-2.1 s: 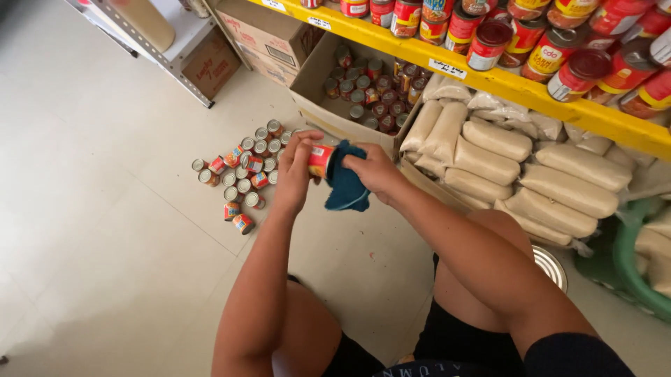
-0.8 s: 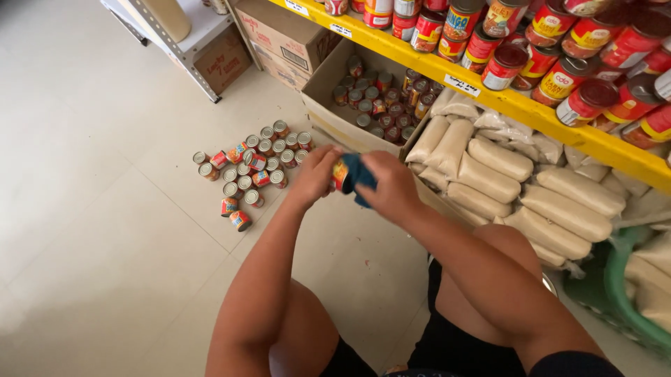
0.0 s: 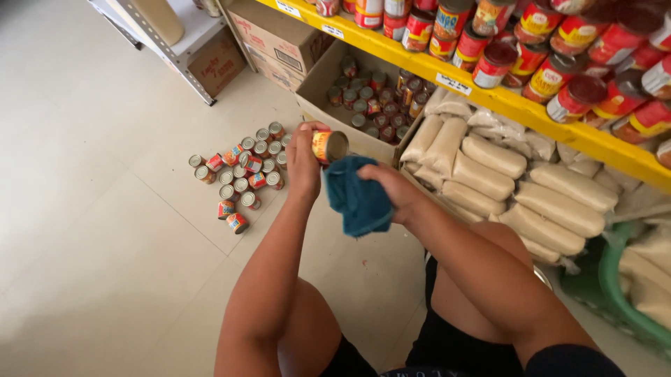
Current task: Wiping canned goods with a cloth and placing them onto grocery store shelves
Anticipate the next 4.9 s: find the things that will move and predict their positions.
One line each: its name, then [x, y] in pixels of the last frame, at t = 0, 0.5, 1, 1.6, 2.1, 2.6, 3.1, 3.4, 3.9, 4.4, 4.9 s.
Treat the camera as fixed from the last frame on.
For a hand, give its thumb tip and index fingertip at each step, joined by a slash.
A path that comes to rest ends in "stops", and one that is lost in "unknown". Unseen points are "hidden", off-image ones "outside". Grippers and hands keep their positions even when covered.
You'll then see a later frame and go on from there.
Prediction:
teal cloth: [358, 197] [397, 162] [398, 157] [392, 148] [375, 143] [357, 153] [345, 174] [389, 139] [366, 142] [371, 142] [353, 162]
small red and yellow can: [329, 147] [317, 154] [327, 131] [338, 134] [351, 143] [345, 151] [347, 146] [348, 149] [346, 153] [346, 150] [336, 161]
left hand: [306, 125]/[327, 128] [300, 129]/[325, 133] [301, 125]/[334, 131] [313, 129]/[340, 128] [339, 137]/[343, 139] [337, 138]/[341, 149] [329, 135]/[334, 151] [321, 134]/[354, 146] [335, 133]/[350, 148] [330, 131]/[353, 151] [326, 129]/[348, 150]
right hand: [359, 174]/[357, 169] [403, 134]/[396, 134] [407, 133]/[399, 130] [395, 133]/[399, 135] [371, 144]/[369, 132] [367, 166]/[355, 146] [359, 175]/[345, 157] [380, 136]/[389, 120] [368, 154]/[363, 135] [373, 144]/[371, 129] [355, 172]/[350, 155]

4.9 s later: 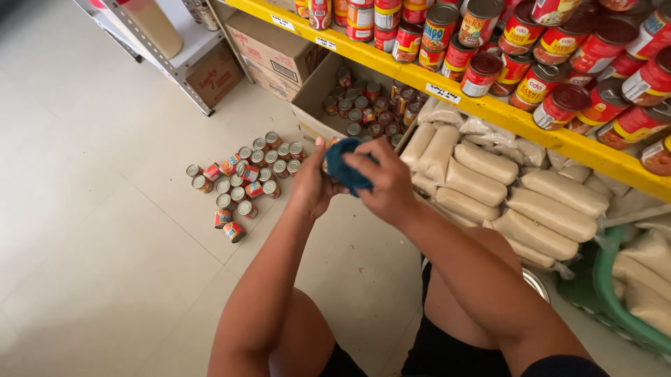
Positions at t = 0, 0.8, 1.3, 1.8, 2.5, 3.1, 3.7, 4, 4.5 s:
teal cloth: [347, 165] [356, 149] [386, 139] [342, 171] [379, 146] [349, 157] [376, 145] [344, 160] [396, 135]
small red and yellow can: [330, 165] [338, 159] [338, 155] [336, 148] [342, 156] [333, 161] [338, 156] [327, 165] [328, 149]
left hand: [320, 134]/[342, 154] [328, 134]/[342, 155] [314, 131]/[344, 151] [321, 132]/[335, 150] [323, 133]/[344, 151] [323, 133]/[337, 148] [317, 135]/[339, 151] [318, 131]/[337, 149] [331, 152]/[329, 131]
right hand: [349, 176]/[343, 159] [364, 158]/[353, 143] [381, 129]/[387, 121] [349, 176]/[342, 158] [374, 137]/[381, 125] [353, 162]/[347, 146] [370, 136]/[377, 123] [347, 171]/[343, 156] [391, 116]/[400, 113]

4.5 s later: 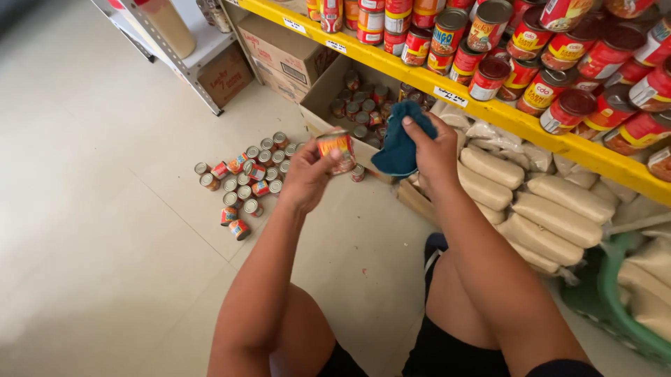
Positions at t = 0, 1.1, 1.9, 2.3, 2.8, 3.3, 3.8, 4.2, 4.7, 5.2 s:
teal cloth: [402, 139] [358, 169] [360, 173] [368, 176] [373, 181] [396, 217] [383, 229] [375, 238] stops
small red and yellow can: [335, 151] [338, 157] [339, 172] [343, 169] [338, 165] [324, 155] [329, 146] [367, 80] outside outside
left hand: [338, 154]/[337, 134] [351, 167]/[346, 138] [356, 181]/[355, 150] [347, 184]/[353, 152] [343, 181]/[345, 148] [343, 167]/[322, 139] [344, 155]/[319, 127] [382, 90]/[356, 58] [446, 10]/outside [452, 16]/outside
right hand: [398, 121]/[406, 118] [363, 183]/[353, 163] [362, 184]/[351, 162] [374, 187]/[361, 165] [375, 188]/[361, 169] [396, 217]/[389, 208] [394, 232]/[389, 224] [386, 238]/[384, 230] [390, 232]/[385, 232] [389, 232]/[383, 232]

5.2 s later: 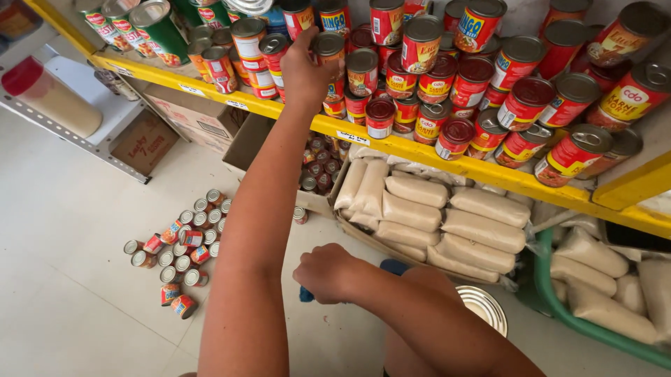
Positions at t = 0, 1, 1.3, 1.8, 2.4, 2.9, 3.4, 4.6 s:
teal cloth: [307, 293] [305, 298] [304, 296] [308, 292] [322, 304] [327, 314] [337, 311] [277, 244]
small red and yellow can: [329, 54] [327, 55] [326, 57] hidden hidden hidden hidden [286, 95]
small red Bingo can: [185, 306] [185, 306] [185, 306] [185, 306] [185, 306] [168, 314] hidden [159, 237]
left hand: [337, 69]/[316, 31] [338, 68]/[313, 33] [333, 70]/[301, 37] [201, 210]/[173, 200] outside [183, 323]/[169, 306] [192, 314]/[184, 303] [141, 229]/[140, 208]
right hand: [324, 283]/[319, 284] [323, 288]/[317, 289] [320, 285]/[315, 287] [322, 290]/[307, 279] [336, 305]/[307, 291] [349, 315]/[310, 300] [341, 303]/[323, 297] [263, 247]/[257, 226]

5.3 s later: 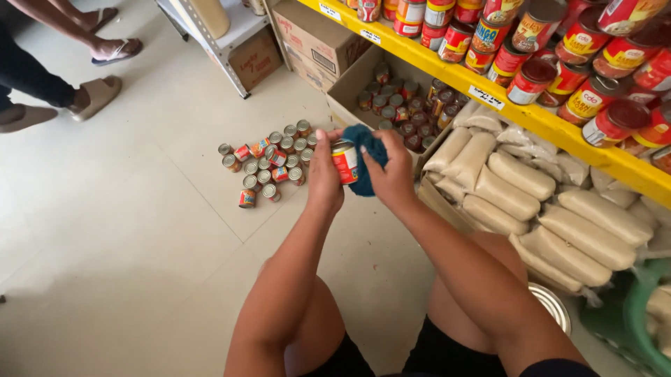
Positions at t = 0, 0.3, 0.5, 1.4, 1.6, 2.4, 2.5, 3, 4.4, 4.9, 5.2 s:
teal cloth: [366, 158] [360, 161] [390, 153] [357, 168] [366, 175] [376, 167] [364, 175] [371, 172] [389, 184] [388, 183] [385, 201]
small red Bingo can: [345, 162] [341, 162] [339, 157] [340, 169] [344, 163] [355, 174] [351, 180] [354, 177] [363, 170] [361, 175] [360, 169]
left hand: [316, 128]/[344, 126] [321, 129]/[346, 128] [363, 172]/[337, 117] [357, 171]/[360, 146] [353, 172]/[357, 147] [355, 190]/[354, 124] [354, 192]/[354, 124] [347, 187]/[358, 135] [356, 190]/[367, 146] [357, 188]/[367, 157] [358, 179]/[368, 153]
right hand: [359, 153]/[363, 140] [357, 162]/[361, 144] [379, 140]/[387, 131] [362, 186]/[351, 164] [374, 189]/[362, 167] [382, 182]/[370, 156] [374, 187]/[358, 164] [366, 177]/[370, 167] [378, 167]/[385, 172] [377, 176]/[384, 172] [375, 183]/[382, 192]

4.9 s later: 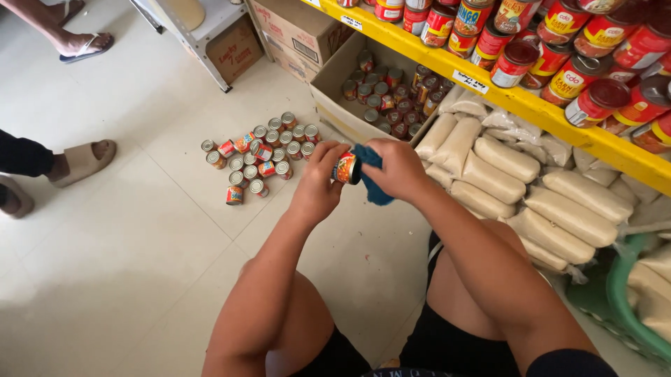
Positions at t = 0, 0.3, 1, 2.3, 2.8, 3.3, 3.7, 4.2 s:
teal cloth: [373, 175] [371, 193] [374, 175] [375, 166] [350, 168] [380, 163] [369, 169] [358, 168]
left hand: [342, 181]/[349, 148] [342, 172]/[349, 144] [350, 183]/[352, 154] [329, 132]/[345, 148] [334, 136]/[339, 158] [330, 133]/[343, 162] [342, 143]/[347, 169] [343, 147]/[345, 170]
right hand: [362, 168]/[369, 163] [360, 175]/[367, 184] [365, 168]/[368, 159] [368, 162]/[370, 150] [354, 185]/[342, 162] [373, 167]/[373, 146] [363, 169]/[371, 159] [360, 174]/[358, 160]

